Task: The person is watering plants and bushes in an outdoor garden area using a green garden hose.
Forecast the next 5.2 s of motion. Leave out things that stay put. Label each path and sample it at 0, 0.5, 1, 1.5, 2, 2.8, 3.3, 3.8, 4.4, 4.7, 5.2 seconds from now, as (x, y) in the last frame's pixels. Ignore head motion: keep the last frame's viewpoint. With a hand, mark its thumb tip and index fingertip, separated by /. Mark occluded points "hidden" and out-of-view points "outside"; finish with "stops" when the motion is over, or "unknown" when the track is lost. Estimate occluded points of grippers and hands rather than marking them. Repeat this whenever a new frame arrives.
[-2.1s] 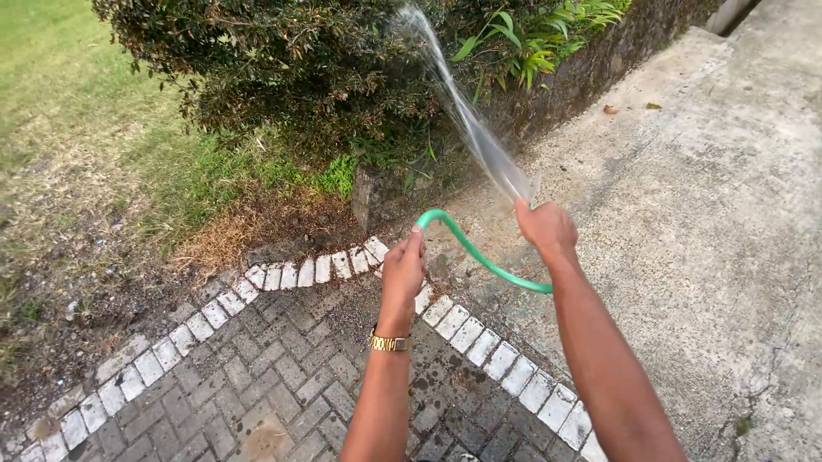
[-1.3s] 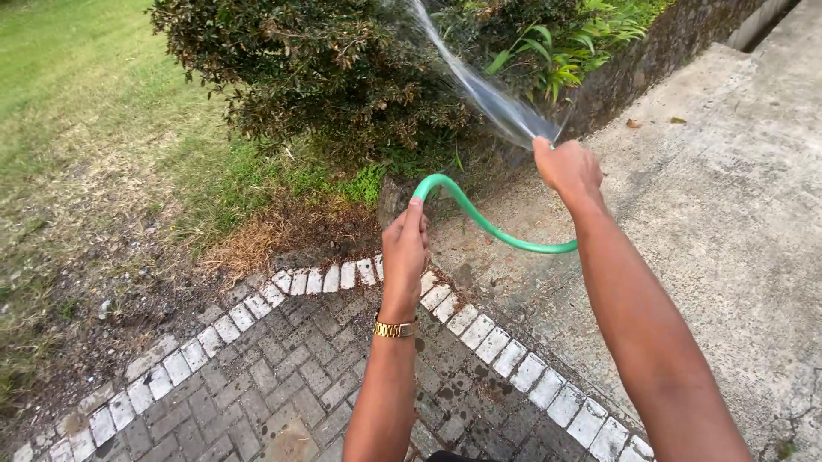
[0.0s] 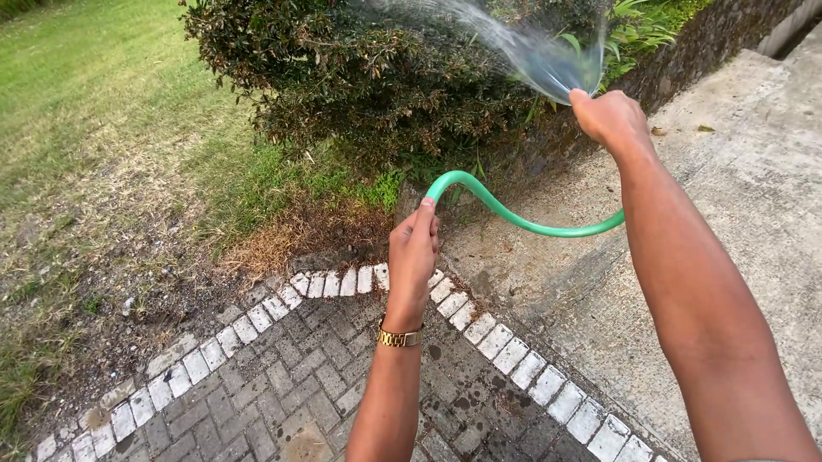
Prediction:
green garden hose: (516, 219) (531, 235) (528, 218) (524, 198) (507, 158) (509, 122) (491, 121) (481, 125) (464, 131) (455, 132) (452, 129)
left hand: (426, 203)/(436, 231) (443, 208)/(452, 239) (451, 187)/(459, 217) (459, 169)/(464, 197) (462, 149)/(459, 173) (458, 110)/(457, 136) (431, 110)/(435, 132) (426, 122)/(429, 144) (416, 130)/(421, 152) (411, 137)/(417, 157) (407, 144)/(414, 165)
right hand: (576, 93)/(599, 114) (574, 120)/(588, 147) (563, 104)/(569, 126) (567, 73)/(578, 99) (529, 58)/(541, 79) (535, 11)/(542, 35) (532, 10)/(528, 42) (511, 7)/(511, 37) (476, 23)/(484, 52) (452, 26)/(462, 53) (433, 7)/(442, 35)

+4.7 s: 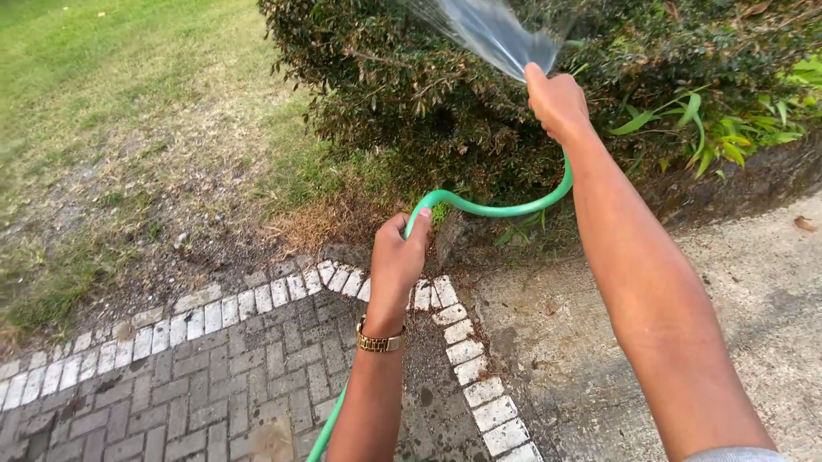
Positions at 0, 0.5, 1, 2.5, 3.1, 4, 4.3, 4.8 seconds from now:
green garden hose: (491, 212) (485, 209) (521, 201) (509, 200) (447, 227) (464, 264) (473, 274) (484, 283)
left hand: (424, 211)/(427, 235) (410, 225)/(414, 250) (389, 214)/(390, 246) (375, 166)/(355, 208) (360, 208)/(347, 243) (394, 236)/(378, 266) (412, 243)/(395, 271) (426, 254)/(412, 279)
right hand: (533, 73)/(538, 109) (513, 45)/(519, 80) outside/(586, 33) (585, 0)/(587, 37) (477, 93)/(498, 114) (477, 152)/(504, 160) (487, 175)/(508, 189) (495, 199)/(515, 208)

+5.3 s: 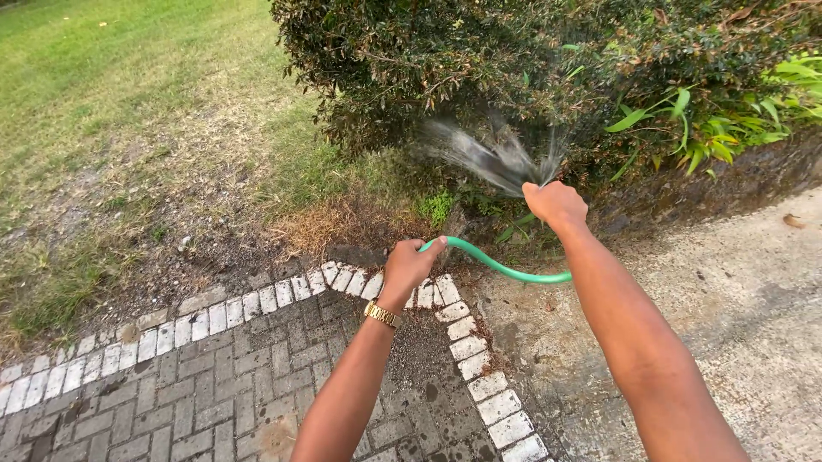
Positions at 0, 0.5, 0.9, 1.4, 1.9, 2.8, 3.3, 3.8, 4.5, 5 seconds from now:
green garden hose: (501, 269) (532, 285) (552, 295) (574, 299) (583, 308) (580, 297) (591, 293) (618, 294) (634, 286) (632, 310)
left hand: (444, 239)/(429, 264) (475, 233)/(456, 259) (499, 233)/(480, 258) (513, 234)/(495, 260) (515, 239)/(498, 263) (512, 239)/(498, 263) (519, 240)/(503, 264) (546, 240)/(529, 263) (549, 246)/(532, 270) (546, 246)/(533, 269)
right hand: (529, 187)/(547, 197) (570, 201)/(594, 212) (608, 207)/(631, 222) (654, 213)/(669, 236) (655, 220)/(656, 247) (658, 200)/(658, 227) (700, 196)/(691, 228) (740, 193)/(756, 219) (778, 194)/(746, 224) (815, 224)/(769, 253)

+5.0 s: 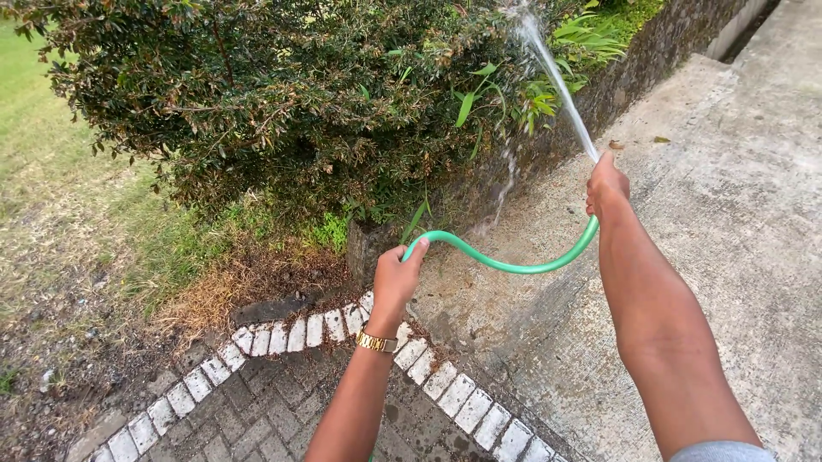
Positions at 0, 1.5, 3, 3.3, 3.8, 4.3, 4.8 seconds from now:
green garden hose: (514, 268) (536, 271) (521, 263) (515, 262) (508, 264) (494, 261) (477, 257)
left hand: (424, 242)/(421, 266) (444, 244)/(441, 268) (426, 248)/(422, 273) (417, 249)/(415, 274) (407, 254)/(406, 281) (393, 249)/(393, 274) (372, 250)/(374, 274)
right hand: (609, 151)/(590, 183) (662, 158)/(638, 188) (627, 128)/(610, 164) (620, 125)/(606, 162) (613, 126)/(600, 164) (589, 123)/(581, 159) (567, 117)/(557, 153)

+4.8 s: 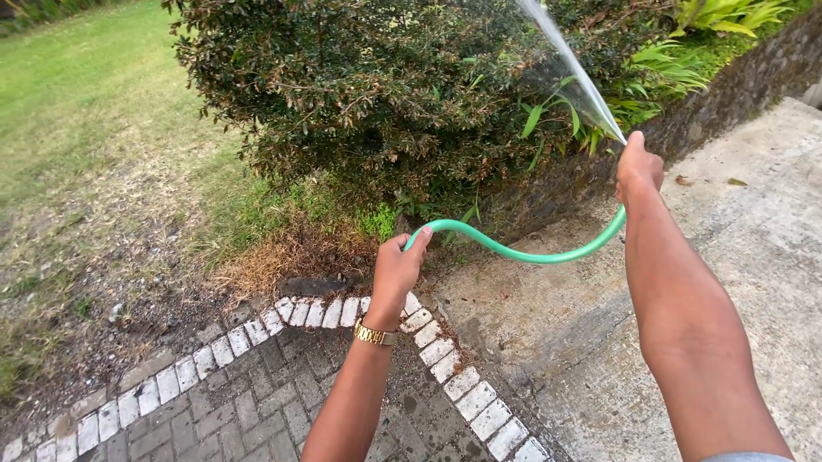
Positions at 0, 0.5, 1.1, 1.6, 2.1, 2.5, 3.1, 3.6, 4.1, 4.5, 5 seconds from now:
green garden hose: (524, 257) (517, 255) (518, 257) (510, 259) (499, 250) (496, 248) (492, 247) (503, 259) (493, 253) (472, 249) (474, 251)
left hand: (427, 231)/(425, 254) (420, 231)/(420, 257) (421, 231)/(420, 256) (413, 233)/(413, 256) (406, 231)/(407, 253) (408, 233)/(407, 256) (399, 235)/(402, 256) (412, 236)/(413, 259) (409, 239)/(410, 262) (395, 240)/(395, 263) (395, 241)/(397, 263)
right hand: (637, 134)/(621, 169) (630, 133)/(615, 165) (633, 137)/(616, 171) (609, 140)/(595, 171) (593, 126)/(580, 159) (586, 120)/(576, 153) (568, 126)/(563, 158) (571, 143)/(571, 170) (521, 144)/(531, 161) (482, 142)/(495, 163) (487, 143)/(515, 153)

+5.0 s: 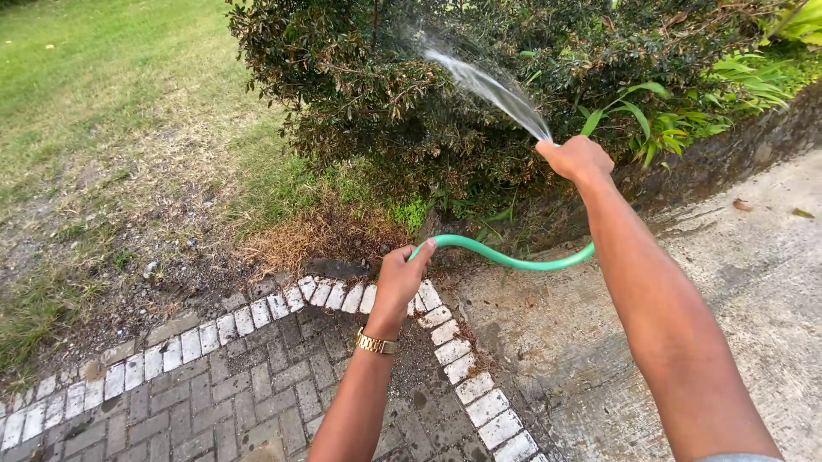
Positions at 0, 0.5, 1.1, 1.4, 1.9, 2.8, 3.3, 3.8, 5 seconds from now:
green garden hose: (511, 262) (523, 253) (531, 267) (532, 283) (538, 282) (543, 290) (551, 293) (555, 303) (528, 289)
left hand: (430, 242)/(429, 265) (445, 242)/(442, 266) (444, 245)/(442, 268) (441, 247)/(440, 270) (452, 249)/(449, 273) (455, 253)/(453, 277) (463, 254)/(460, 278) (468, 257)/(464, 280) (452, 255)/(452, 276)
right hand: (539, 147)/(568, 160) (554, 139)/(579, 152) (592, 147)/(596, 174) (594, 160)/(595, 182) (612, 153)/(617, 184) (604, 169)/(607, 191) (619, 165)/(622, 194) (602, 182)/(613, 207) (569, 184)/(570, 204)

